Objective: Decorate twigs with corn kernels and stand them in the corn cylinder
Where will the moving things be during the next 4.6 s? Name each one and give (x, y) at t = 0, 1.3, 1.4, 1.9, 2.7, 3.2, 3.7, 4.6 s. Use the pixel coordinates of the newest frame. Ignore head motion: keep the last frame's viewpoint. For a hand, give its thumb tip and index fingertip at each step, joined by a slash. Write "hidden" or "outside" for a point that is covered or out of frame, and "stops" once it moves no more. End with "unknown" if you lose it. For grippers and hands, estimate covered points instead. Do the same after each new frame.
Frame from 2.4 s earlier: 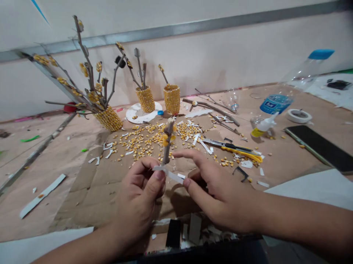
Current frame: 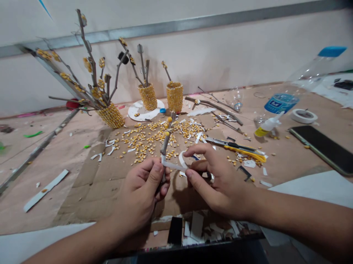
twig with corn kernels: (163, 158) (169, 161) (169, 160) (165, 158) (154, 154) (178, 167) (183, 173) (187, 176)
thin white tape roll: (196, 166) (189, 175) (188, 172) (184, 171) (184, 174) (190, 172) stops
left hand: (168, 162)/(169, 175) (171, 167)/(166, 178) (170, 166)/(164, 177) (172, 156)/(163, 177) (165, 150)/(159, 160) (179, 171)/(174, 176) (182, 182)/(178, 187) (186, 185)/(188, 186)
right hand: (188, 174)/(183, 159) (179, 183)/(182, 166) (179, 182)/(182, 166) (182, 199)/(185, 206) (176, 188)/(178, 192) (186, 165)/(186, 174) (182, 171)/(185, 182) (184, 168)/(178, 178)

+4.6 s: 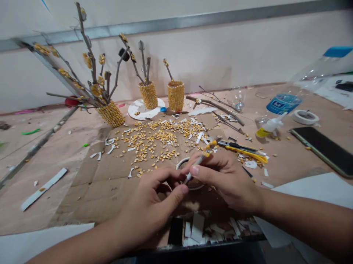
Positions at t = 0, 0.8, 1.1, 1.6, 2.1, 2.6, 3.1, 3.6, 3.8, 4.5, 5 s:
twig with corn kernels: (189, 176) (176, 170) (177, 175) (179, 179) (179, 179) (182, 179) (182, 180) (182, 181) (182, 181) (177, 177) (182, 175)
yellow utility knife: (242, 150) (232, 162) (229, 166) (216, 189) (223, 201) (230, 213) (229, 214) (228, 215) (228, 215) (225, 183) hidden
white tape backing strip: hidden hidden hidden hidden hidden hidden hidden hidden hidden (180, 166) (189, 167)
left hand: (188, 185)/(190, 186) (178, 167)/(184, 176) (177, 169)/(184, 176) (183, 174)/(187, 181) (182, 173)/(186, 178) (186, 176)/(191, 183) (187, 177)/(192, 184) (185, 178)/(189, 188) (185, 180)/(188, 188) (185, 173)/(176, 179) (190, 179)/(186, 178)
right hand: (187, 169)/(180, 178) (221, 140)/(224, 141) (205, 138)/(214, 149) (187, 177)/(191, 187) (193, 160)/(196, 185) (186, 175)/(191, 198) (186, 175)/(188, 197) (187, 177)/(189, 199) (187, 179)/(189, 200) (197, 149)/(201, 151) (184, 179)/(191, 185)

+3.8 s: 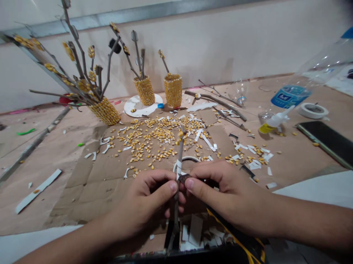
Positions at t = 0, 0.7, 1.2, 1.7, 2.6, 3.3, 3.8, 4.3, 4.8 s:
twig with corn kernels: (177, 185) (172, 180) (177, 178) (172, 174) (170, 172) (165, 182) (159, 181) (160, 180) (164, 178)
yellow utility knife: (227, 225) (225, 184) hidden hidden hidden hidden (224, 179) (224, 179) (231, 181)
white tape backing strip: hidden (175, 169) (183, 172) (180, 171) (183, 169) (185, 162) (210, 143) (225, 131) (235, 124)
left hand: (180, 184)/(184, 192) (181, 177)/(172, 182) (185, 183)/(182, 181) (177, 176)/(176, 182) (171, 170)/(176, 180) (181, 170)/(176, 176) (171, 164)/(173, 169) (173, 165)/(174, 167) (173, 170)/(174, 173)
right hand: (182, 184)/(185, 206) (196, 149)/(200, 150) (178, 185)/(187, 190) (181, 183)/(188, 191) (188, 179)/(192, 193) (197, 177)/(204, 192) (213, 134)/(219, 143) (209, 129)/(221, 137) (210, 162)/(211, 156)

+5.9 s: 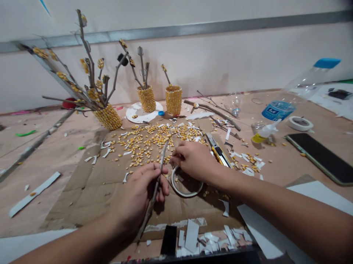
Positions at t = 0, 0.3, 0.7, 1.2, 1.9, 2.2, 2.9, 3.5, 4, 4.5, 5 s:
twig with corn kernels: (157, 183) (162, 181) (163, 182) (168, 182) (169, 183) (170, 184) (159, 179) (160, 183) (159, 182) (161, 182) (165, 181)
left hand: (165, 169)/(167, 172) (170, 172)/(171, 177) (173, 171)/(172, 177) (176, 177)/(177, 179) (180, 177)/(177, 183) (180, 179)/(176, 190) (166, 168)/(169, 171) (167, 168)/(171, 173) (167, 169)/(171, 173) (167, 170)/(172, 175) (169, 172)/(173, 178)
right hand: (173, 158)/(173, 159) (173, 159)/(172, 161) (178, 153)/(180, 160) (176, 156)/(178, 162) (175, 158)/(176, 164) (175, 160)/(177, 168) (179, 154)/(179, 159) (176, 154)/(178, 156) (175, 160)/(173, 164) stops

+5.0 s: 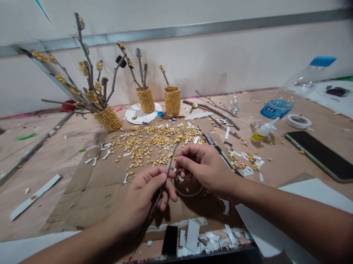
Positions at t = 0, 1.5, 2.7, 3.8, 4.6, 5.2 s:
twig with corn kernels: (165, 181) (155, 170) (166, 183) (164, 188) (153, 184) (155, 182)
left hand: (169, 172)/(173, 178) (158, 163)/(164, 167) (173, 175)/(176, 178) (174, 174)/(171, 203) (162, 165)/(173, 172) (161, 166)/(170, 168)
right hand: (174, 159)/(176, 165) (175, 153)/(168, 156) (179, 160)/(176, 161) (176, 176)/(177, 176) (195, 145)/(192, 147) (201, 149)/(196, 154)

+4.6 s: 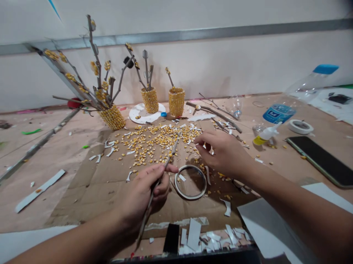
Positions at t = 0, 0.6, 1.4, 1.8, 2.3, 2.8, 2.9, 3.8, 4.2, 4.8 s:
twig with corn kernels: (157, 182) (159, 180) (160, 182) (161, 183) (166, 184) (168, 184) (168, 184) (170, 185) (164, 181) (167, 181)
left hand: (166, 164)/(176, 170) (165, 165)/(173, 167) (166, 165)/(166, 172) (166, 166)/(167, 173) (177, 169)/(170, 179) (177, 169)/(172, 181) (177, 171)/(172, 182) (180, 171)/(173, 182) (172, 166)/(172, 175) (172, 168)/(176, 176)
right hand: (199, 145)/(195, 147) (204, 150)/(198, 154) (205, 152)/(205, 156) (209, 153)/(205, 157) (185, 158)/(183, 166) (185, 158)/(181, 166) (185, 158)/(182, 165) (186, 164)/(185, 168) (203, 147)/(197, 151) (201, 154)/(201, 157)

